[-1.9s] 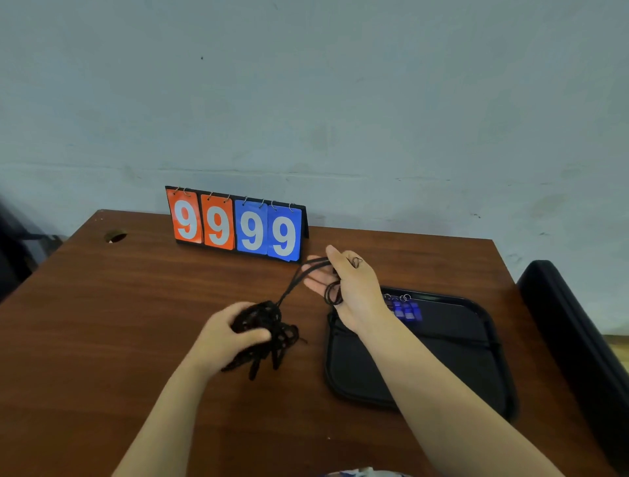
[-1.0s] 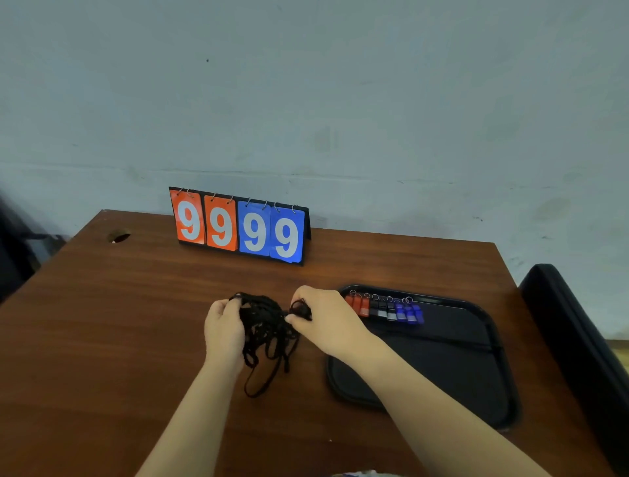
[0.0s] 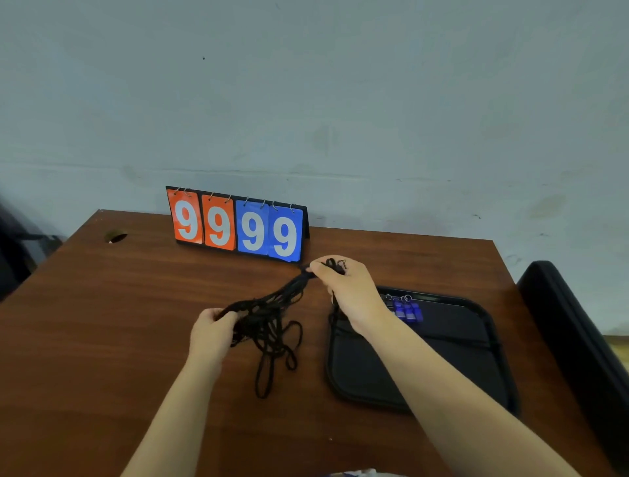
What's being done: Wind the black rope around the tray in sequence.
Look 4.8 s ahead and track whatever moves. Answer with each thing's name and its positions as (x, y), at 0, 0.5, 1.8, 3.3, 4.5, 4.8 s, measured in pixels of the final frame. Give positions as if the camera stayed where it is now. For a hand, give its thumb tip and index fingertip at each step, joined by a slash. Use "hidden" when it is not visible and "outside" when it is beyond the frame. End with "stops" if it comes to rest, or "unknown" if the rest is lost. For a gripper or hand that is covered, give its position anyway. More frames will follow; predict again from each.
tangled bundle of black cords: (265, 320) (282, 333) (242, 342) stops
black lanyard cord: (310, 273) (298, 281) (352, 309) (424, 361) (419, 335) (415, 336)
left hand: (234, 313)/(230, 311) (283, 287)/(283, 281) (267, 286)/(274, 293) (320, 338)/(320, 333) (313, 321)/(307, 320) (304, 324)/(303, 321)
right hand: (313, 262)/(305, 265) (299, 273)/(294, 277) (427, 304)/(419, 313) (530, 388)/(527, 383) (520, 355)/(524, 347) (522, 358)/(530, 351)

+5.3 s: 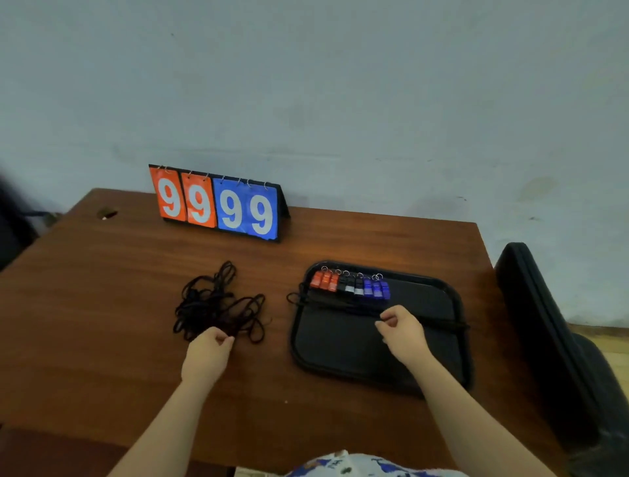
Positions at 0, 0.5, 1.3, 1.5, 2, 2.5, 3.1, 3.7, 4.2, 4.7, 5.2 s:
black lanyard cord: hidden hidden (225, 306) (249, 296) (299, 292) (354, 313) (376, 329) (378, 316) stops
left hand: (229, 336)/(226, 340) (235, 335)/(237, 314) (197, 291)/(212, 289) (186, 291)/(190, 285) (206, 283)/(220, 290) (262, 297)/(265, 296) (288, 308)/(284, 303) (294, 297)/(284, 288) (300, 289)/(295, 292) (305, 283)/(299, 282) (299, 289)/(298, 287)
right hand: (377, 321)/(381, 314) (258, 331)/(253, 326) (252, 309)/(261, 332) (319, 298)/(314, 314) (399, 288)/(390, 286) (456, 332)/(450, 325) (475, 352)/(480, 345) (470, 332)/(483, 319) (479, 336)/(484, 330) (473, 333)/(483, 325) (474, 333)/(471, 330)

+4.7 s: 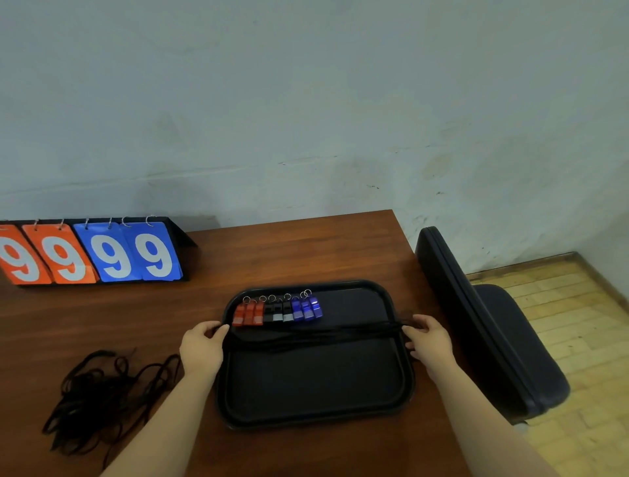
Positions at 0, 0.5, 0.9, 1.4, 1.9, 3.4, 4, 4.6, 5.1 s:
tangled bundle of black cords: (93, 405) (93, 405) (93, 405) (93, 405) (93, 405) (93, 405) (93, 405) (107, 406) (82, 419)
black lanyard cord: (314, 337) (313, 338) (312, 338) (312, 340) (299, 343) (306, 343) (306, 343) hidden hidden
black lanyard cord: hidden hidden hidden hidden hidden hidden hidden (92, 361) (62, 352)
left hand: (224, 325)/(218, 323) (218, 333)/(217, 331) (210, 340)/(216, 335) (222, 341)/(225, 335) (235, 335)/(227, 339) (150, 405)/(144, 394) (114, 455)/(103, 448) (115, 413)/(100, 384) (101, 407)/(96, 405)
right hand: (406, 329)/(413, 316) (406, 328)/(403, 325) (404, 327)/(400, 324) (398, 320)/(409, 312) (294, 343)/(293, 332) (231, 393)/(230, 384) (150, 417)/(155, 413) (129, 355)/(119, 345) (85, 311)/(71, 310)

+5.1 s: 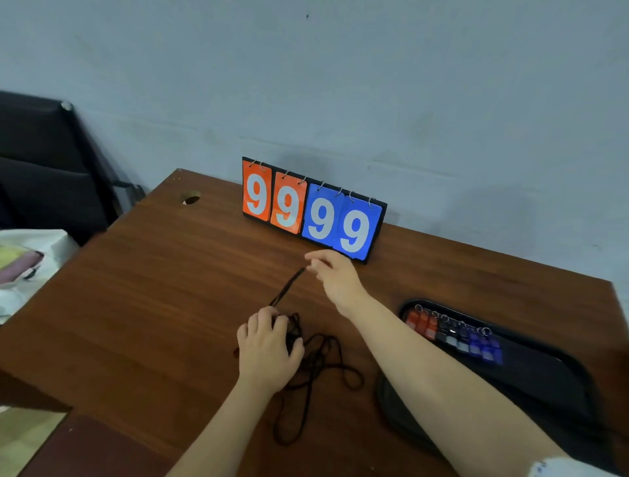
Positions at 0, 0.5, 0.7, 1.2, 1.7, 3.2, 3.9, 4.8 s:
black lanyard cord: (289, 285) (336, 296) (372, 300) (380, 325) (525, 385) (486, 405) (487, 398) (488, 397)
left hand: (303, 344)/(290, 337) (274, 278)/(284, 275) (275, 288)/(288, 288) (277, 283)/(286, 279) (447, 360)/(469, 406) (371, 356)/(368, 356) (377, 346)/(364, 349) (341, 372)/(344, 377)
right hand: (316, 261)/(305, 256) (415, 288)/(408, 272) (489, 293)/(487, 275) (531, 329)/(506, 322) (561, 365)/(546, 347) outside/(627, 461) outside (553, 403)/(552, 403)

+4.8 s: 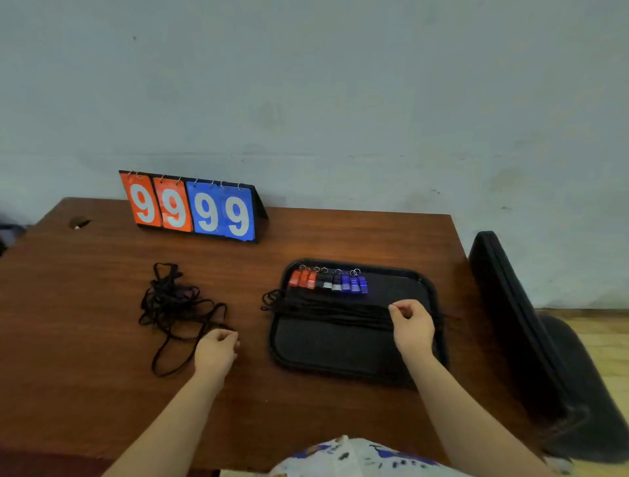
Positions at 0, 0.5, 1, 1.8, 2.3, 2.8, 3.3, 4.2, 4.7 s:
tangled bundle of black cords: (173, 303) (173, 303) (173, 303) (183, 320) (187, 319) (184, 325) (197, 336) (191, 316) (190, 302)
black lanyard cord: hidden hidden hidden hidden hidden hidden (189, 300) (226, 257) (243, 236)
left hand: (233, 331)/(237, 336) (193, 352)/(182, 342) (179, 358)/(176, 359) (170, 338)/(169, 345) (174, 335)/(172, 335) (167, 316)/(176, 318) (172, 291)/(181, 287) (178, 306)/(188, 297) (175, 308)/(164, 305)
right hand: (394, 305)/(393, 305) (256, 333)/(255, 334) (211, 367)/(200, 362) (206, 357)/(188, 338) (209, 367)/(196, 351) (193, 340)/(190, 319) (205, 299)/(198, 279) (257, 224)/(249, 215) (277, 196)/(270, 188)

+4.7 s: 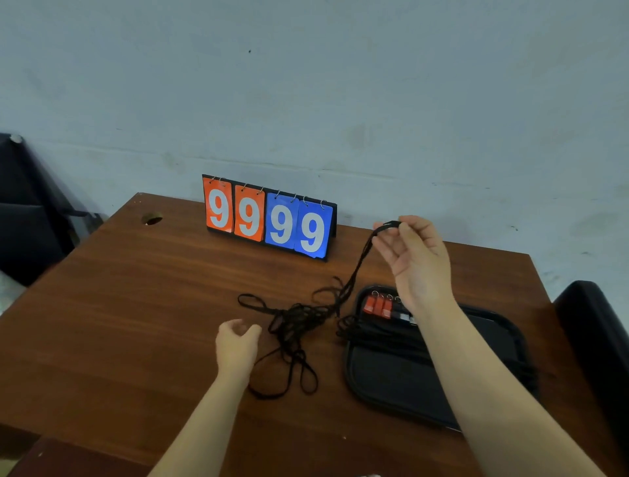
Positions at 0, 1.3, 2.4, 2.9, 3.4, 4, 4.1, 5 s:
tangled bundle of black cords: (293, 327) (238, 316) (244, 348) (242, 352) (233, 356) (236, 365) (236, 367) (272, 340)
black lanyard cord: (358, 266) (362, 283) (354, 296) (363, 315) (341, 300) (365, 314) (364, 313) (328, 352)
left hand: (258, 324)/(244, 319) (218, 312)/(214, 316) (253, 337)/(247, 333) (236, 351)/(221, 324) (244, 335)/(240, 340) (215, 345)/(204, 333) (266, 347)/(253, 342) (275, 303)/(281, 312)
right hand: (399, 228)/(397, 219) (471, 260)/(472, 248) (451, 261)/(450, 249) (429, 268)/(424, 258) (431, 269)/(427, 259) (445, 264)/(443, 253) (438, 265)/(435, 253) (319, 303)/(321, 306)

